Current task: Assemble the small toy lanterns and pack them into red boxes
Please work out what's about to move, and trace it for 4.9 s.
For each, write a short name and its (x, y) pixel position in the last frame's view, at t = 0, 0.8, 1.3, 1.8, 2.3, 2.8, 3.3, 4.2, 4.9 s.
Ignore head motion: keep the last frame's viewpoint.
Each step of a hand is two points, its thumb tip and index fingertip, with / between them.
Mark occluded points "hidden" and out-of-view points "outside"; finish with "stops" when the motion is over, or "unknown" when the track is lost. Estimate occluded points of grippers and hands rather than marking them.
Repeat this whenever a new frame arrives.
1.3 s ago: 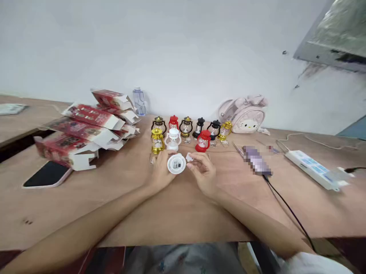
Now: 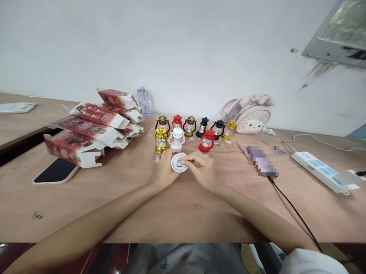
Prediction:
right hand: (183, 161)/(180, 163) (183, 159)/(181, 160) (183, 159)/(181, 161) (184, 160)/(181, 161) (182, 161)/(186, 162) (180, 163)/(180, 158) (187, 172)/(186, 172) (198, 158)/(195, 157) (194, 162)/(188, 158)

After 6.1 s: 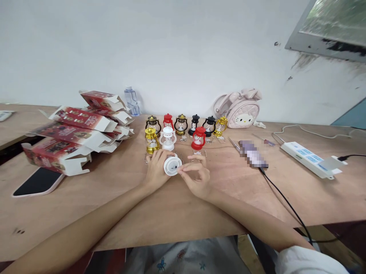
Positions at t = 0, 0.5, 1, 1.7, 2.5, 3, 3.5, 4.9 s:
white toy lantern: (172, 165) (173, 167) (173, 166) (174, 168) (175, 169) (162, 159) (164, 157) (169, 157)
small white battery cover: (172, 166) (173, 168) (172, 167) (174, 169) (174, 170) (162, 159) hidden hidden
left hand: (175, 165)/(173, 158) (178, 166)/(175, 159) (177, 165)/(174, 159) (177, 165)/(176, 160) (180, 167)/(177, 159) (175, 160)/(170, 153) (158, 151)/(167, 152) (178, 164)/(177, 158)
right hand: (181, 169)/(183, 171) (179, 170)/(178, 171) (177, 170)/(179, 170) (180, 172)/(177, 175) (175, 173)/(178, 163) (188, 156)/(187, 155) (187, 162)/(184, 164) (182, 158)/(181, 156)

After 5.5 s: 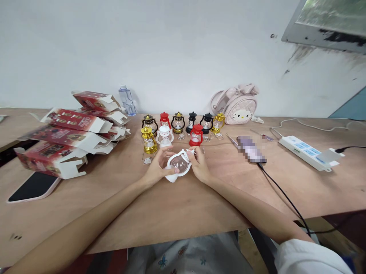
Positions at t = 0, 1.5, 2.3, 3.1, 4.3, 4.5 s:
white toy lantern: (178, 164) (172, 160) (174, 160) (174, 159) (174, 162) (173, 162)
left hand: (179, 171)/(173, 148) (166, 154)/(163, 156) (167, 155)/(164, 156) (166, 154)/(166, 156) stops
right hand: (187, 152)/(188, 153) (195, 142)/(195, 141) (193, 146)/(196, 149) (193, 146)/(195, 149) (187, 152)/(188, 151) (186, 153)/(188, 151)

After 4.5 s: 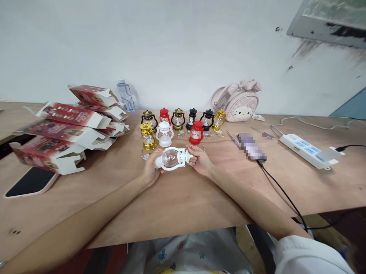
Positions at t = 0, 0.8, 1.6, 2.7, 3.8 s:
white toy lantern: (173, 159) (180, 154) (178, 161) (189, 149) (189, 149)
red printed cardboard box: (76, 116) (76, 116) (76, 116) (76, 116) (195, 136)
thin wire lantern handle: (190, 153) (200, 135) hidden hidden hidden
left hand: (165, 153)/(166, 155) (179, 161)/(175, 154) (185, 172)/(180, 155) (142, 136)/(143, 132) (170, 180)/(165, 188)
right hand: (186, 150)/(188, 148) (202, 133)/(202, 130) (186, 176)/(191, 161) (190, 164)/(199, 145) (229, 114)/(199, 109)

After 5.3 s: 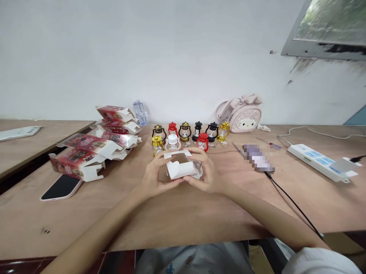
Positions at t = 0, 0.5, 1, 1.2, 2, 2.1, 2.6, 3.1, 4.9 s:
red printed cardboard box: (180, 167) (185, 178) (186, 179) (183, 176) (183, 178) (183, 177) (178, 174) (176, 172) (183, 158)
left hand: (182, 178)/(177, 158) (181, 194)/(178, 189) (180, 194)/(175, 189) (182, 190)/(179, 179) (184, 183)/(189, 183) (185, 182)/(188, 181) (181, 183)/(182, 186) (181, 182)/(182, 190) (178, 206)/(171, 172)
right hand: (185, 179)/(187, 159) (187, 193)/(197, 172) (188, 195)/(196, 173) (189, 191)/(201, 167) (196, 198)/(191, 198) (199, 192)/(194, 192) (192, 180)/(202, 190) (188, 179)/(202, 187) (185, 194)/(195, 185)

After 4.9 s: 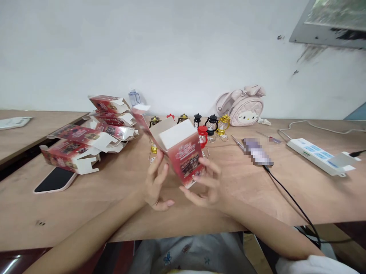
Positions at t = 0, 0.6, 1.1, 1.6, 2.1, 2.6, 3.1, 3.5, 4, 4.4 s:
white toy lantern: (193, 155) (193, 155) (195, 157) (176, 146) (182, 141) (179, 143) (177, 144) (177, 151) hidden hidden
red printed cardboard box: (180, 151) (165, 150) (170, 154) (173, 159) (176, 164) (176, 164) (176, 164) (176, 163) (177, 160) (180, 158)
left hand: (174, 200)/(167, 166) (173, 157)/(145, 130) (176, 164)/(159, 140) unknown
right hand: (182, 188)/(192, 179) (183, 186)/(184, 185) (190, 162)/(201, 140) (177, 141)/(190, 115) (180, 140)/(194, 119) (176, 153)/(175, 121) (177, 155)/(173, 133) (181, 154)/(176, 148) (180, 153)/(175, 157) (191, 136)/(193, 124)

